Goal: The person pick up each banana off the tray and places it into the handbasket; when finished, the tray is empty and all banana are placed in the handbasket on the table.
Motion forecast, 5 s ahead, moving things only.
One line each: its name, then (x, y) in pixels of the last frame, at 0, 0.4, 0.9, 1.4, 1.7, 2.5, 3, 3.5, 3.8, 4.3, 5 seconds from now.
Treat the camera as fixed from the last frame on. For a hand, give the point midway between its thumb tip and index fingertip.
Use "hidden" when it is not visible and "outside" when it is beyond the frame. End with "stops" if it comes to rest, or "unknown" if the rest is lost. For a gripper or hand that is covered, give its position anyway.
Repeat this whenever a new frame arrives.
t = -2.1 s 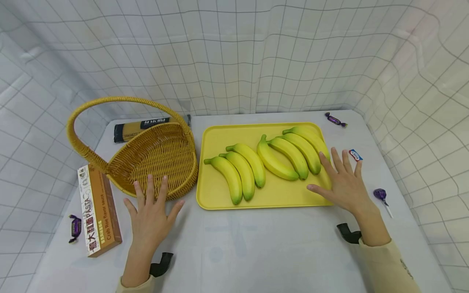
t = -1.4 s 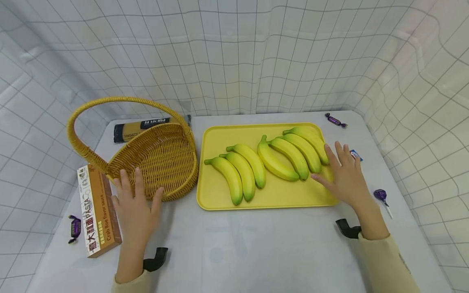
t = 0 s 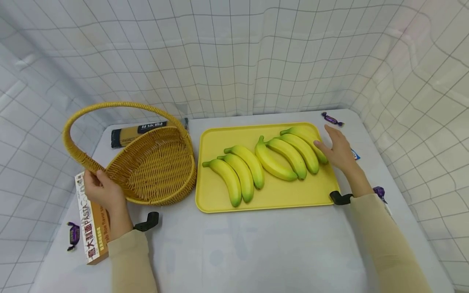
yellow banana: (310, 138) (310, 138) (310, 138) (308, 137) (309, 137) (296, 137) (254, 146) (196, 159) (162, 164) (152, 163) (150, 173)
right hand: (313, 134) (310, 134) (307, 137) (307, 140) (308, 139) (295, 140) (256, 150) (196, 161) (163, 165) (151, 163) (148, 174)

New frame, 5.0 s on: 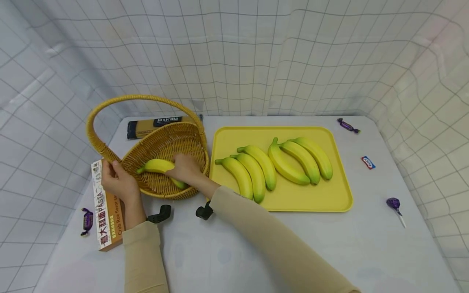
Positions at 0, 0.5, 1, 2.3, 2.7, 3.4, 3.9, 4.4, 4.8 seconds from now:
right hand: (162, 168) (162, 170) (159, 163) (279, 150) (311, 139) (313, 142) unknown

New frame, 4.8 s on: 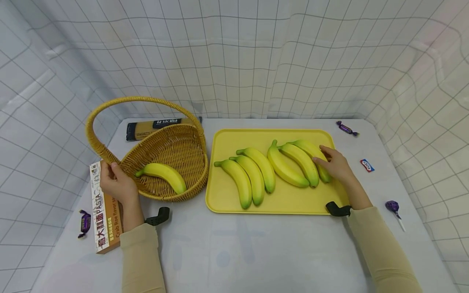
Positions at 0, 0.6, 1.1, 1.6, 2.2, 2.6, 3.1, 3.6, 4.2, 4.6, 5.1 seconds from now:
yellow banana: (314, 151) (314, 151) (316, 146) (291, 151) (240, 156) (191, 157) (168, 155) (170, 152) (173, 156) stops
right hand: (309, 151) (310, 151) (312, 147) (289, 154) (236, 158) (190, 159) (165, 155) (166, 152) (169, 155) (171, 160) (172, 161)

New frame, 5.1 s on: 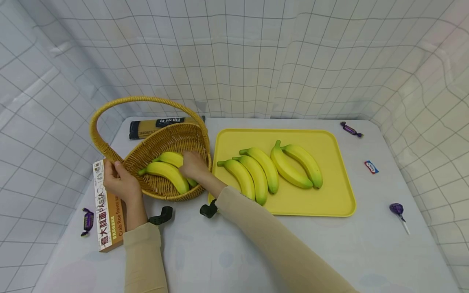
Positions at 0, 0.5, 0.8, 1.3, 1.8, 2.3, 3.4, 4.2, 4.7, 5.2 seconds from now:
right hand: (175, 160) (171, 155) (167, 155) (192, 177) (248, 175) (294, 157) (301, 156) (301, 159) (301, 160) (305, 159)

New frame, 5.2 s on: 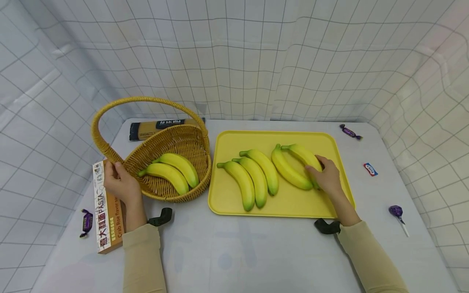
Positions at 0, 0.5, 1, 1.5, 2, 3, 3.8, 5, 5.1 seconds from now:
yellow banana: (308, 157) (306, 151) (274, 158) (215, 161) (173, 153) (174, 141) (175, 147) (182, 149) (182, 149)
right hand: (304, 160) (303, 156) (271, 163) (214, 165) (173, 157) (177, 145) (177, 150) (169, 154) (169, 156)

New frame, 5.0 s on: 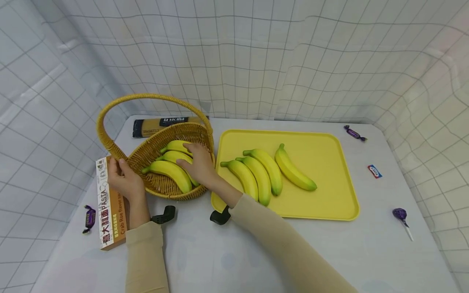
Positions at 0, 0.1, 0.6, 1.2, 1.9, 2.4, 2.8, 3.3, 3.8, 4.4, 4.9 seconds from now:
yellow banana: (291, 172) (291, 172) (291, 172) (291, 172) (291, 172) (291, 172) (291, 172) (291, 172) (292, 170) (291, 168) (261, 166)
right hand: (174, 152) (173, 155) (201, 173) (265, 164) (296, 156) (294, 160) (290, 164) (288, 167) (286, 170) (284, 170) (259, 172)

